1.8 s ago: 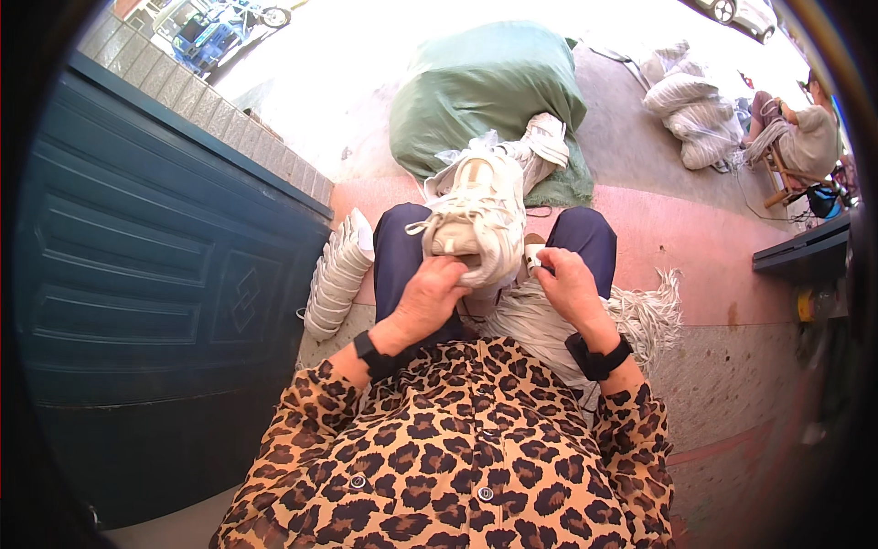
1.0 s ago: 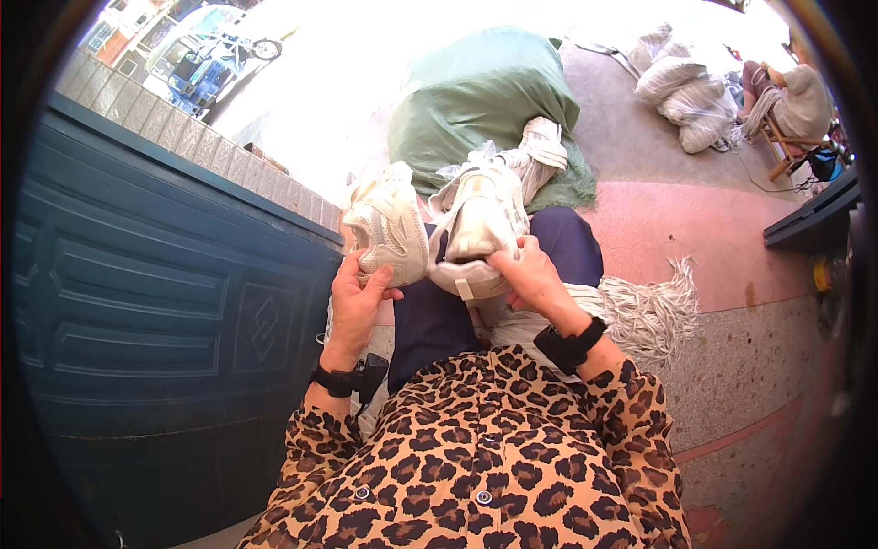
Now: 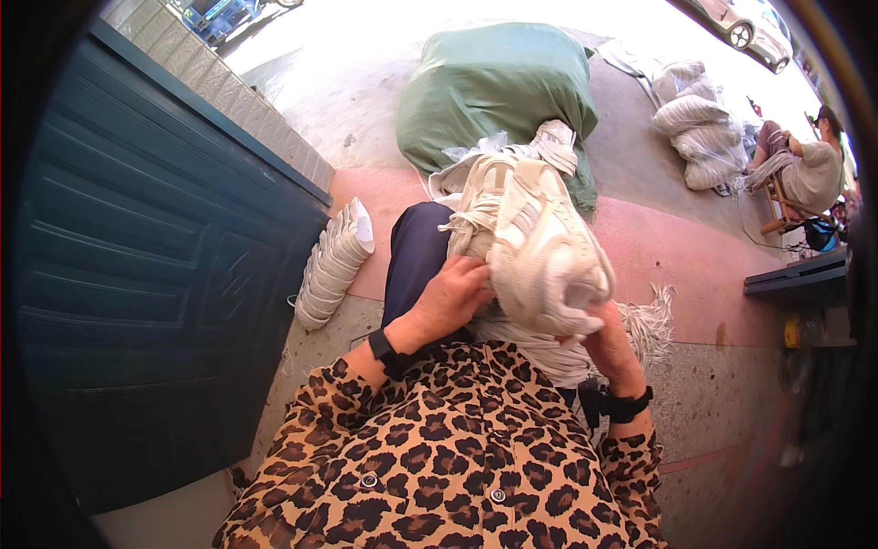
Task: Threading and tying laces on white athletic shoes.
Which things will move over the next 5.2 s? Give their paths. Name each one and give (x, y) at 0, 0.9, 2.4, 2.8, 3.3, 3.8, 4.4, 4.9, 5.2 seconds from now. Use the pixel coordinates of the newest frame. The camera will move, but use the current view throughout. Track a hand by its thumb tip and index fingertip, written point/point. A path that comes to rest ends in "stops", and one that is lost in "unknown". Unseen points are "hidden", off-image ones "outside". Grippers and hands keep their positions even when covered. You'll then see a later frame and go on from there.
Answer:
white mesh shoe upper: (546, 250) (498, 232) (498, 229) (498, 229) (498, 229) (498, 229) (501, 239) (500, 237) (504, 247)
flat white shoelace: hidden hidden (568, 309) (594, 306) (694, 283) (579, 289) (505, 240) (497, 237) (505, 240)
left hand: (485, 291)/(494, 274) (494, 262)/(463, 232) (538, 317)/(537, 310) (575, 316)/(574, 305) (608, 281)/(599, 301) (521, 281)/(524, 288) (486, 313)/(500, 295) (490, 318)/(504, 300) (492, 264)/(494, 257)
right hand: (585, 301)/(569, 279) (518, 274)/(537, 243) (580, 334)/(582, 325) (614, 299)/(616, 298) (792, 274)/(793, 264) (515, 245)/(507, 241) (525, 244)/(525, 247) (511, 240)/(518, 245) (516, 244)/(517, 242)

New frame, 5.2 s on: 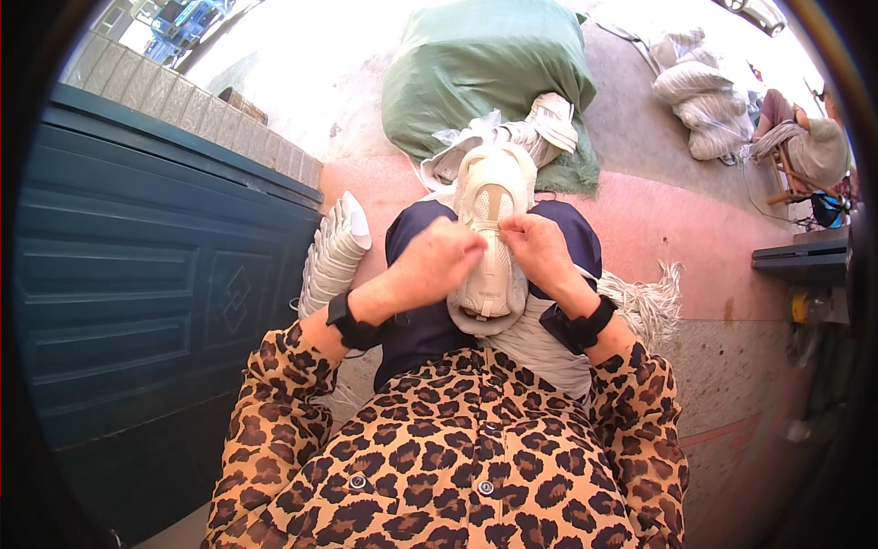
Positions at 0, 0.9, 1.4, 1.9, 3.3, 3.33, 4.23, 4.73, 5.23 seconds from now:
white mesh shoe upper: (491, 236) (497, 211) (501, 240) (501, 240) (502, 232) (502, 232) (524, 213) stops
flat white shoelace: (491, 229) (501, 242) (459, 227) (554, 274) (334, 387) (333, 387) (486, 294) (746, 379) hidden
left hand: (478, 256)/(480, 249) (457, 227)/(455, 222) (167, 142)/(160, 142) (61, 242)/(65, 237) (386, 247)/(392, 239) (386, 245)/(392, 238) (400, 216)/(399, 217) (706, 330)/(734, 287) (727, 339)/(714, 332)
right hand: (503, 232)/(505, 229) (469, 224)/(474, 210) (672, 327)/(669, 309) unknown

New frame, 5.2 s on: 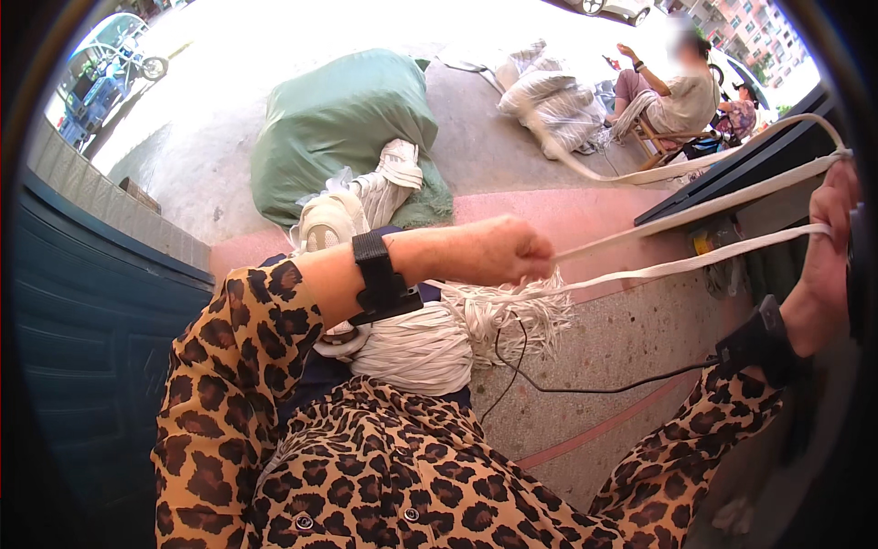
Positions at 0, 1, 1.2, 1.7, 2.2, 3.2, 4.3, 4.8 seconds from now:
white mesh shoe upper: (332, 231) (332, 231) (332, 231) (332, 231) (332, 231) (332, 231) (357, 264) (353, 271)
flat white shoelace: hidden hidden (588, 316) (389, 281) (389, 281) (397, 275) (293, 279) (328, 296)
knotted white shoelace: (761, 188) (718, 269) (710, 280) (311, 182) (154, 438) hidden hidden hidden
left hand: (553, 276)/(543, 278) (523, 249)/(527, 242) (520, 233)/(531, 207) (287, 158)/(304, 155) (131, 452)/(131, 442) (315, 294)/(317, 288) (73, 252)/(81, 248) (382, 274)/(378, 278)

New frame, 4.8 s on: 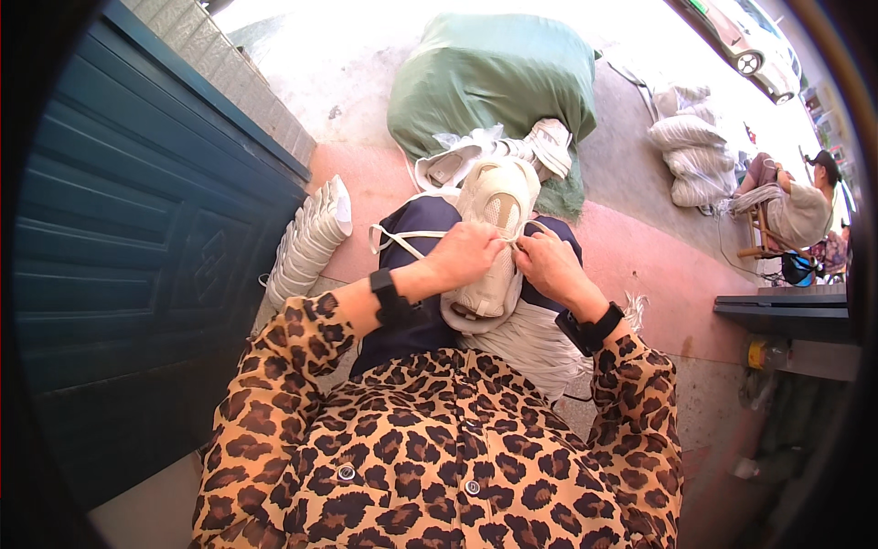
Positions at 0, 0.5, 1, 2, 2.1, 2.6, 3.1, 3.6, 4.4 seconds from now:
white mesh shoe upper: (491, 243) (495, 227) (493, 232) (491, 247) (492, 248) (490, 241) (489, 232) (495, 238) (505, 225)
flat white shoelace: (418, 236) (430, 232) (489, 241) (505, 245) (505, 245) (481, 234) (477, 230) (504, 239) (504, 231)
left hand: (498, 242)/(490, 243) (501, 249)/(493, 242) (460, 246)/(457, 262) (467, 235)/(470, 230) (468, 236)/(471, 232) (473, 250)/(469, 234) (463, 244)/(469, 237) (499, 274)/(506, 268) (516, 252)/(515, 246)
right hand: (516, 254)/(525, 255) (519, 252)/(513, 247) (449, 323)/(454, 316) (531, 222)/(537, 234) (535, 222)/(540, 236) (478, 249)/(485, 259) (479, 245)/(485, 247) (513, 282)/(520, 289) (523, 247)/(508, 232)

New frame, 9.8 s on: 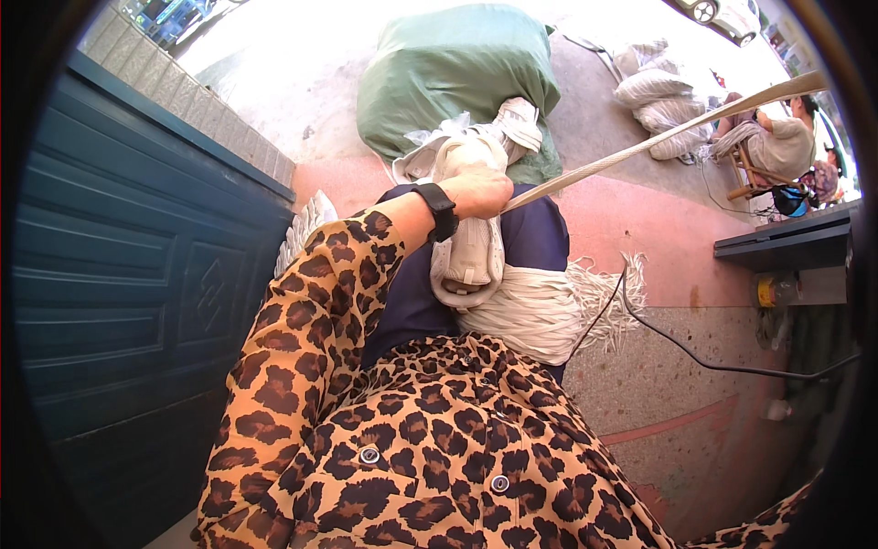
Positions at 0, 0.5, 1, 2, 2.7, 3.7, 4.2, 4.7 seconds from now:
flat white shoelace: (576, 174) (561, 193) (462, 220) (467, 209) (470, 211) (486, 212) (513, 200) (486, 202)
left hand: (488, 202)/(489, 200) (500, 209)/(500, 206) (69, 214)/(67, 226) (436, 217)/(433, 217) (452, 217)/(442, 214) (475, 212)/(469, 209) (498, 188)/(491, 183) (453, 222)/(439, 218)

